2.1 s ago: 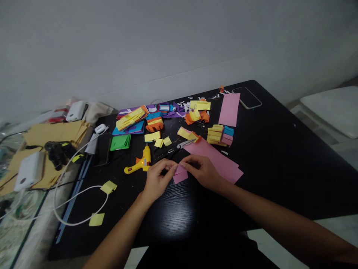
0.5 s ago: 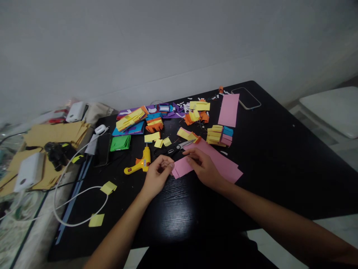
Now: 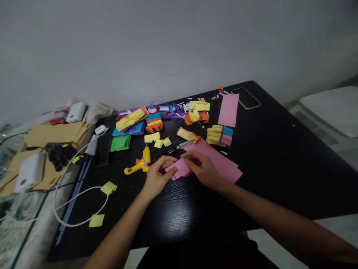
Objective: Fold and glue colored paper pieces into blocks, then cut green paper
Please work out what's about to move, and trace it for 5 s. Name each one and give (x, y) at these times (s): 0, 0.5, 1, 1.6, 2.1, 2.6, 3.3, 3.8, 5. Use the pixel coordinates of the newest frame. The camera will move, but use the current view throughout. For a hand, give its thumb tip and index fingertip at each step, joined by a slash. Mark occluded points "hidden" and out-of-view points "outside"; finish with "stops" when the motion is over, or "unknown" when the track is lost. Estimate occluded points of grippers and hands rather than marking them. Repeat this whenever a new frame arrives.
left hand: (178, 168)/(177, 161) (175, 167)/(175, 164) (175, 171)/(179, 169) (177, 168)/(179, 165) stops
right hand: (183, 160)/(180, 158) (181, 162)/(178, 161) (183, 163)/(179, 163) (182, 168)/(178, 163) (181, 165)/(180, 163) (181, 165)/(180, 163) (186, 162)/(186, 159) (187, 161)/(184, 160) (180, 165)/(180, 167)

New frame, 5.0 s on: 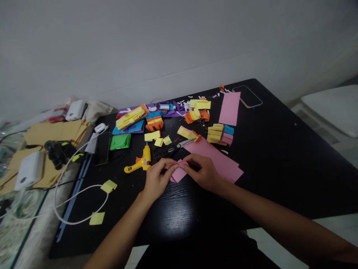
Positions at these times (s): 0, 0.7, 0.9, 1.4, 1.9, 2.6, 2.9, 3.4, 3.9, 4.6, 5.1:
small folded pink paper: (179, 172) (177, 169) (175, 170) (173, 168) (175, 173) (174, 172) (175, 171) (175, 169) (173, 170) (173, 172) (177, 163)
right hand: (180, 164)/(181, 165) (184, 163)/(176, 160) (183, 164)/(173, 160) (180, 167)/(173, 161) (186, 174)/(176, 166) (180, 176)/(177, 165) (180, 175)/(177, 165) (180, 174)/(177, 163) (180, 174)/(177, 164) (179, 176)/(181, 177) (182, 164)/(182, 165)

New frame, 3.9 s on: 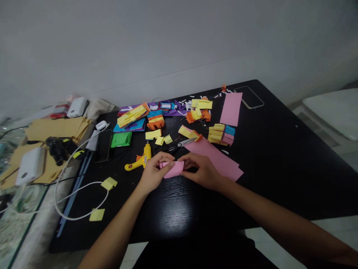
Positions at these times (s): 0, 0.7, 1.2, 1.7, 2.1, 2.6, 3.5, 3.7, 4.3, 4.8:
small folded pink paper: (173, 169) (173, 171) (177, 161) (177, 162) (177, 161) (176, 160) (178, 176) stops
left hand: (176, 163)/(174, 160) (176, 164)/(176, 165) (175, 169)/(172, 167) (175, 168)/(170, 168) (173, 162)/(169, 163) (174, 163)/(171, 153) (177, 167)/(179, 166) (178, 167)/(177, 168) (175, 162)/(174, 160) (178, 164)/(177, 166)
right hand: (180, 172)/(177, 163) (180, 175)/(182, 176) (182, 163)/(183, 164) (180, 166)/(183, 166) (181, 164)/(186, 163) (183, 162)/(187, 149) (178, 171)/(179, 165) (178, 170)/(179, 166) (179, 168)/(180, 165) (178, 173)/(181, 162)

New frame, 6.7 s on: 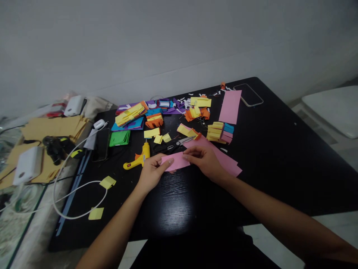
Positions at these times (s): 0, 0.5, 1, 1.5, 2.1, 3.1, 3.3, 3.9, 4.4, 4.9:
small folded pink paper: (176, 161) (176, 161) (177, 160) (180, 165) (178, 159) (180, 173) (180, 173) (180, 174) (179, 163) (174, 158)
left hand: (176, 161)/(173, 164) (175, 159)/(172, 165) (173, 158)/(171, 166) (180, 164)/(177, 167) (170, 157)/(169, 161) (180, 165)/(179, 162) (179, 163)/(177, 162) (178, 162)/(175, 160) (180, 166)/(175, 156) (170, 159)/(171, 159)
right hand: (182, 157)/(183, 155) (179, 159)/(182, 160) (181, 157)/(183, 159) (177, 166)/(181, 164) (182, 157)/(183, 155) (180, 164)/(179, 159) (180, 164)/(180, 160) (180, 162)/(180, 158) (182, 159)/(182, 154) (185, 159)/(182, 152)

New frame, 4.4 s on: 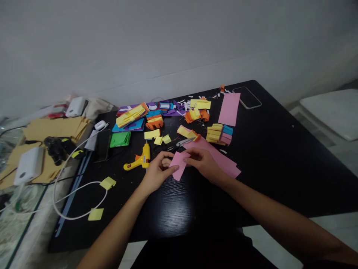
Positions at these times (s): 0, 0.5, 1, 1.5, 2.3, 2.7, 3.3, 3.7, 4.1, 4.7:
small folded pink paper: (179, 164) (174, 159) (177, 158) (180, 163) (180, 164) (178, 166) (175, 168) (176, 168) (180, 169) (182, 172)
left hand: (180, 166)/(175, 158) (170, 160)/(171, 161) (166, 158)/(171, 152) (176, 165)/(177, 156) (176, 167)/(178, 157) (173, 165)/(177, 161) (169, 163)/(174, 158) (169, 162)/(173, 159) (173, 164)/(177, 164) (175, 167)/(178, 165)

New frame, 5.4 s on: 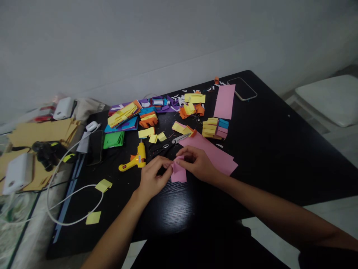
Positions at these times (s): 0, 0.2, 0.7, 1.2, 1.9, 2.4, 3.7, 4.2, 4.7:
left hand: (171, 165)/(174, 165) (167, 162)/(170, 163) (172, 163)/(173, 161) (169, 160)/(169, 159) stops
right hand: (176, 162)/(177, 157) (177, 160)/(178, 155) (175, 160)/(174, 157) (174, 165)/(171, 155) (174, 165)/(173, 160) (174, 165)/(173, 160) (174, 163)/(173, 159) (173, 164)/(173, 163) (174, 165)/(175, 166)

